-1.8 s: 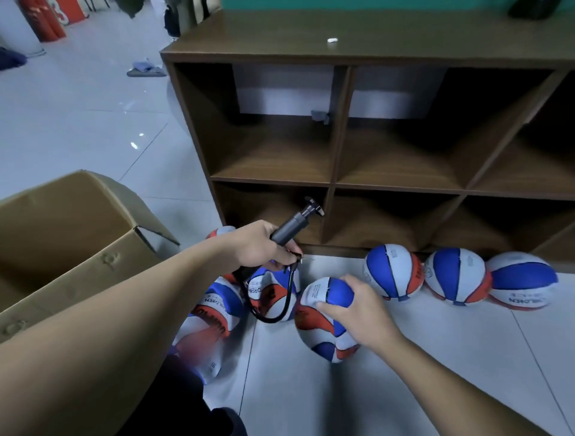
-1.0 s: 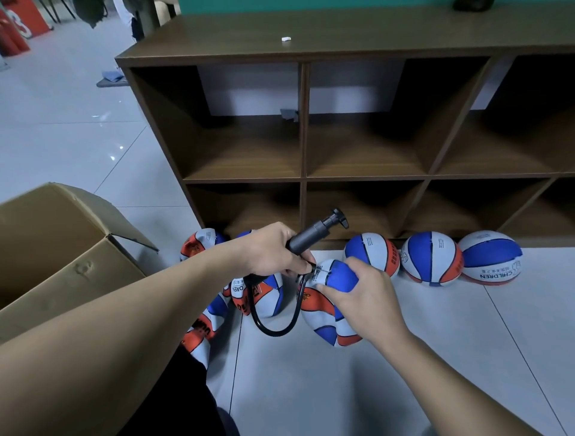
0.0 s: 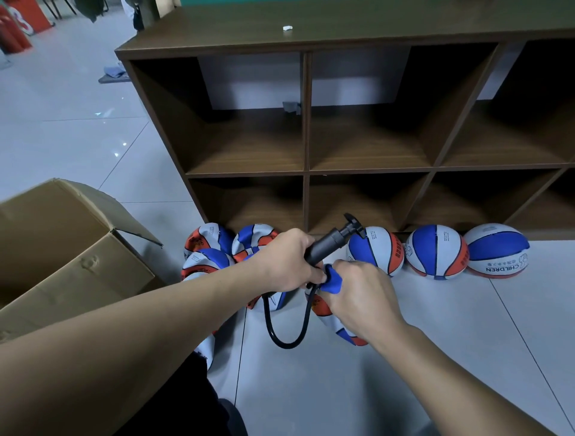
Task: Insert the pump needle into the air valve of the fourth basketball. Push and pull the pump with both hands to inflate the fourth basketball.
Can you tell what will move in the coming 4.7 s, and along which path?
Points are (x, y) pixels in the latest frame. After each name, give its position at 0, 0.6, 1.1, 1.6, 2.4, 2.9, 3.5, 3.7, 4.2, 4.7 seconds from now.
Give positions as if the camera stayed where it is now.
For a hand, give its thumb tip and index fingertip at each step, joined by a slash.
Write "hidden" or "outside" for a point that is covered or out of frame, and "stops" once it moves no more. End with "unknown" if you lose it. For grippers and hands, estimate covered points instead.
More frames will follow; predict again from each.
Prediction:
black hand pump with hose: (318, 250) (306, 261) (311, 258) (306, 265) (296, 280) (310, 277) (304, 280) (296, 277) (303, 284) (307, 282)
red, white and blue basketball: (341, 304) (341, 315) (339, 347) (308, 372) stops
left hand: (319, 277)/(313, 270) (313, 286)/(310, 275) (320, 274)/(308, 270) (309, 278)/(292, 275) (292, 293)/(275, 289) (309, 282)/(294, 284) (300, 286)/(286, 286) (287, 286)/(271, 286) (298, 283)/(284, 286) (305, 285)/(291, 286)
right hand: (326, 284)/(342, 288) (325, 297)/(350, 292) (324, 345)/(343, 333) (355, 255)/(341, 272) (376, 270)/(381, 270) (358, 253)/(358, 276) (341, 272)/(341, 277) (377, 277)/(383, 275) (351, 276)/(353, 288) (340, 266)/(342, 281)

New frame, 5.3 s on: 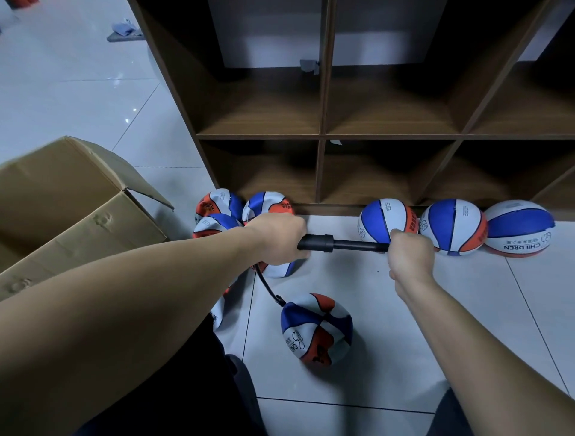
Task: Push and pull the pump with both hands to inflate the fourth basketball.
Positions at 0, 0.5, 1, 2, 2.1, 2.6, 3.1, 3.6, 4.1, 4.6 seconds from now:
left hand: (306, 249)/(291, 247) (314, 250)/(299, 252) (318, 252)/(303, 252) (314, 244)/(301, 248) (314, 245)/(301, 249) (307, 248)/(292, 249) (313, 246)/(299, 246) (322, 245)/(307, 245) (297, 256)/(282, 251) (310, 255)/(293, 253)
right hand: (395, 244)/(402, 248) (362, 238)/(359, 251) (356, 235)/(362, 248) (360, 233)/(358, 247) (358, 233)/(355, 248) (391, 245)/(402, 250) (386, 241)/(390, 251) (364, 225)/(360, 245) (391, 246)/(404, 254) (367, 252)/(367, 260)

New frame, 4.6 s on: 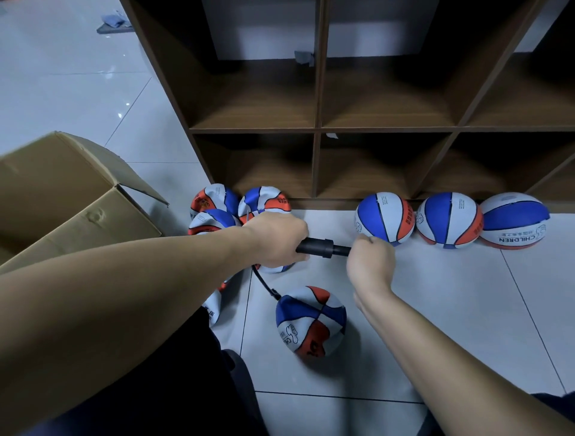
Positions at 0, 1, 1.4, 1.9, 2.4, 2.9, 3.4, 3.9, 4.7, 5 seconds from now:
left hand: (307, 249)/(290, 247) (293, 251)/(276, 245) (305, 247)/(289, 246) (312, 245)/(293, 243) (289, 249)/(274, 246) (302, 250)/(287, 249) (311, 250)/(293, 249) (295, 252)/(279, 250) (309, 251)/(295, 250) (309, 253)/(295, 252)
right hand: (364, 246)/(364, 254) (382, 233)/(397, 240) (364, 235)/(364, 246) (347, 233)/(348, 244) (381, 242)/(386, 245) (355, 257)/(358, 255) (346, 240)/(342, 247) (388, 252)/(396, 249) (348, 240)/(344, 249) (359, 242)/(362, 245)

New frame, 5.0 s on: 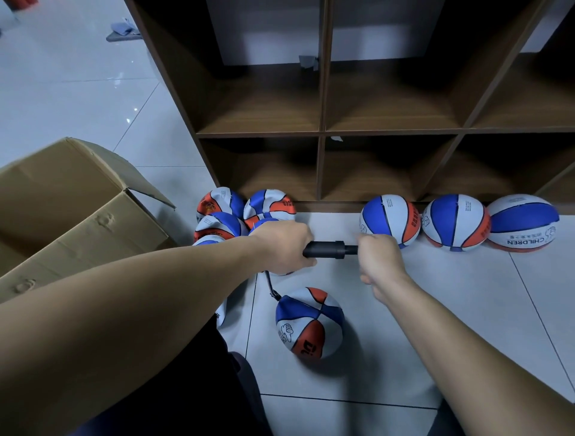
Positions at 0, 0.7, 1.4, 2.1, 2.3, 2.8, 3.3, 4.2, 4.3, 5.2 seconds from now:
left hand: (313, 256)/(299, 255) (305, 258)/(294, 259) (314, 249)/(304, 252) (301, 248)/(293, 252) (303, 251)/(295, 255) (314, 249)/(301, 252) (299, 250)/(289, 251) (310, 248)/(302, 252) (311, 249)/(303, 253) (301, 249)/(290, 250)
right hand: (363, 245)/(366, 248) (372, 256)/(374, 254) (363, 245)/(367, 244) (384, 252)/(389, 249) (369, 254)/(369, 256) (357, 243)/(354, 252) (399, 254)/(406, 252) (358, 240)/(355, 251) (359, 240)/(355, 250) (390, 251)/(398, 250)

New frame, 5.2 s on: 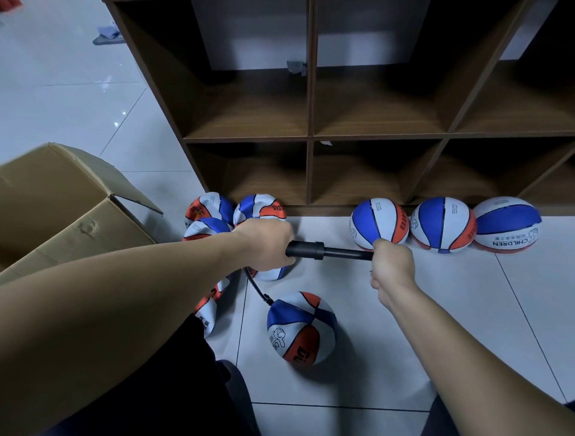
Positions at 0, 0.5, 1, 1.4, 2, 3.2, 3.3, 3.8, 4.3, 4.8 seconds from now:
black hand pump with hose: (302, 249) (310, 256) (307, 252) (298, 253) (304, 257) (306, 250) (307, 253) (306, 261) (307, 254) (304, 251)
left hand: (290, 254)/(279, 256) (300, 257)/(287, 261) (297, 253)/(285, 258) (285, 267)/(269, 261) (286, 258)/(280, 261) (286, 252)/(279, 257) (288, 253)/(282, 258) (294, 259)/(284, 263) (292, 256)/(285, 260) (288, 251)/(280, 257)
right hand: (379, 255)/(387, 254) (351, 245)/(347, 256) (342, 246)/(346, 252) (384, 254)/(394, 255) (356, 250)/(353, 257) (385, 255)/(390, 253) (378, 255)/(381, 255) (343, 252)/(338, 261) (362, 251)/(369, 254) (380, 252)/(380, 257)

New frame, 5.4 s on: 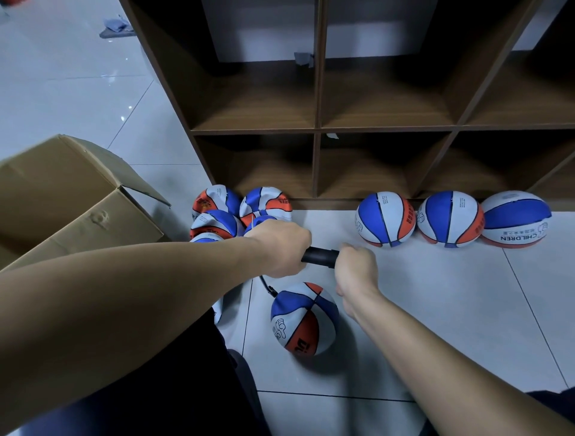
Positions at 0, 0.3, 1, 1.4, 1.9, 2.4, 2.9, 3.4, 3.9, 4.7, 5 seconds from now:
black hand pump with hose: (312, 255) (314, 252) (309, 240) (317, 251) (323, 249) (307, 242) (318, 242) (316, 246) (306, 245) (316, 250) (317, 247)
left hand: (298, 252)/(290, 254) (299, 250)/(292, 254) (292, 242)/(283, 246) (298, 248)/(292, 252) (306, 248)/(299, 252) (299, 249)/(281, 248) (301, 238)/(293, 243) (309, 243)/(295, 247) (290, 250)/(280, 249) (302, 246)/(292, 251) (310, 245)/(296, 247)
right hand: (348, 252)/(341, 258) (349, 249)/(349, 255) (386, 243)/(387, 245) (360, 252)/(354, 255) (358, 245)/(357, 250) (392, 247)/(406, 244) (371, 238)/(370, 245) (351, 240)/(348, 247) (387, 251)/(396, 254) (353, 254)/(353, 255) (350, 244)/(348, 249)

